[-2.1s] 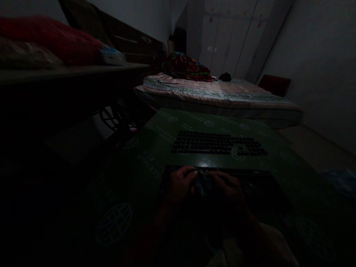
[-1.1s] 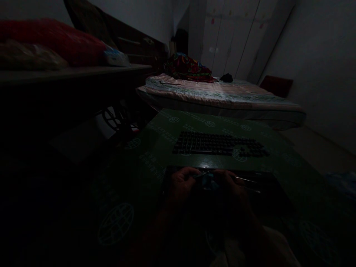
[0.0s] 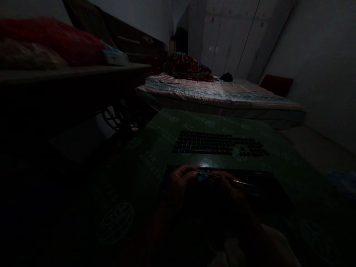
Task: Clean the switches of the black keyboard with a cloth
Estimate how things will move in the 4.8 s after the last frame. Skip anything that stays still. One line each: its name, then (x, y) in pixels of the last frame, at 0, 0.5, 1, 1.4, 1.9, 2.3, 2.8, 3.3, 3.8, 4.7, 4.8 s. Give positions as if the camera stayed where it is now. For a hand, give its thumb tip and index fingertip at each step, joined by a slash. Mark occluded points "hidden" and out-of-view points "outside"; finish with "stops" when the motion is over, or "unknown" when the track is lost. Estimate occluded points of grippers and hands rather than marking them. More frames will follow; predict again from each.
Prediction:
small blue cloth: (202, 179) (200, 178) (199, 177) (202, 179) (202, 182) (203, 183) stops
thin metal tool: (236, 182) (241, 185) (240, 188) (240, 191) (240, 193) (239, 191) (242, 191) (239, 190) (240, 190) (244, 191) (245, 192)
left hand: (197, 173)/(197, 170) (196, 173)/(194, 168) (196, 173)/(192, 167) (198, 174)/(195, 174) (200, 178)/(199, 174) (199, 175)/(196, 170) (199, 176)/(196, 170) (203, 178)/(201, 176) (200, 177)/(201, 176) stops

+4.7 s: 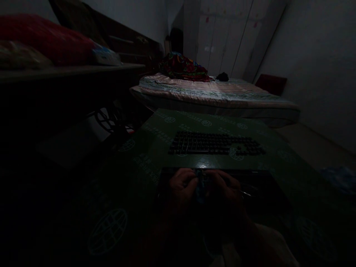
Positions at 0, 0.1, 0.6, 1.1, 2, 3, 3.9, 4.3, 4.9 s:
small blue cloth: (201, 185) (200, 187) (206, 182) (204, 186) (195, 173) (231, 203) (231, 207) (234, 203) (234, 203)
thin metal tool: (241, 192) (241, 193) (244, 184) (241, 182) (211, 202) hidden hidden hidden hidden
left hand: (197, 180)/(201, 180) (197, 180)/(200, 179) (205, 186)/(211, 183) (203, 180)/(202, 175) (200, 180)/(195, 172) (199, 182)/(200, 172) (196, 183)/(195, 174) stops
right hand: (212, 175)/(205, 175) (212, 174)/(205, 175) (212, 173)/(206, 175) (213, 175)/(207, 176) (195, 182)/(194, 177) (233, 176)/(227, 173) (222, 168)/(219, 171) (232, 166)/(228, 169) (232, 169)/(229, 171)

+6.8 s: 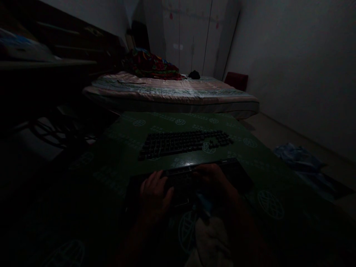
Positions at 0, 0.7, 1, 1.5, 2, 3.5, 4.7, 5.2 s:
small blue cloth: (203, 204) (202, 205) (203, 204) (203, 214) hidden hidden hidden hidden
left hand: (169, 186)/(167, 179) (170, 187)/(168, 180) (170, 189)/(170, 180) (171, 191)/(171, 182) (171, 192)/(170, 181) (146, 181)/(147, 178) (141, 182)/(147, 175) (134, 177)/(139, 171)
right hand: (194, 175)/(191, 175) (193, 176)/(190, 176) (197, 174)/(195, 175) (182, 181)/(179, 181) (179, 183)/(176, 182) (175, 183)/(176, 184) (171, 184)/(171, 184) (139, 191)/(142, 189)

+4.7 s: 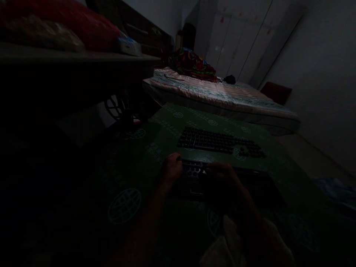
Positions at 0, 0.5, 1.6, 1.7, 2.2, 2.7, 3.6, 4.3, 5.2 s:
left hand: (179, 161)/(183, 158) (175, 156)/(178, 152) (179, 159)/(184, 154) (179, 159)/(184, 154) (182, 159)/(183, 154) (183, 160)/(184, 155) stops
right hand: (206, 171)/(203, 171) (182, 167)/(181, 167) (196, 165)/(193, 166) (199, 166)/(197, 167) (204, 167)/(201, 167) (196, 165)/(193, 166) (197, 166)/(195, 167) (196, 167)/(194, 168) (191, 167)/(189, 169)

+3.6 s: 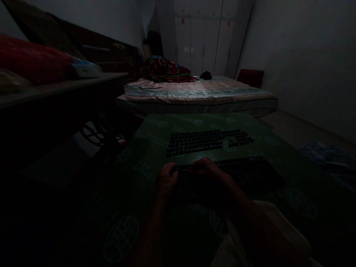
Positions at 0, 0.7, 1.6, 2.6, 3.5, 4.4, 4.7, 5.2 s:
right hand: (191, 172)/(189, 173) (190, 173)/(189, 175) (184, 175)/(184, 177) (183, 171)/(182, 170) (185, 169)/(184, 168) (184, 171)/(183, 170) (184, 174)/(184, 173) (184, 173)/(184, 174)

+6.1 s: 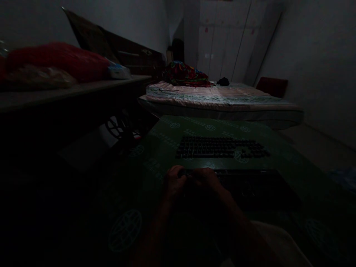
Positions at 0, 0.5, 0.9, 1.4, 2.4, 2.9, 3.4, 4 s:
left hand: (182, 176)/(185, 170) (183, 178)/(186, 171) (181, 178)/(186, 171) (179, 178)/(185, 171) (177, 176)/(183, 168) (177, 174)/(183, 167) (174, 168)/(176, 163) (172, 165)/(180, 166)
right hand: (191, 177)/(191, 180) (191, 178)/(191, 183) (191, 179)/(191, 183) (192, 178)/(191, 180) (187, 179)/(187, 183) (187, 179)/(189, 184) (184, 177)/(183, 180) (183, 178)/(184, 182)

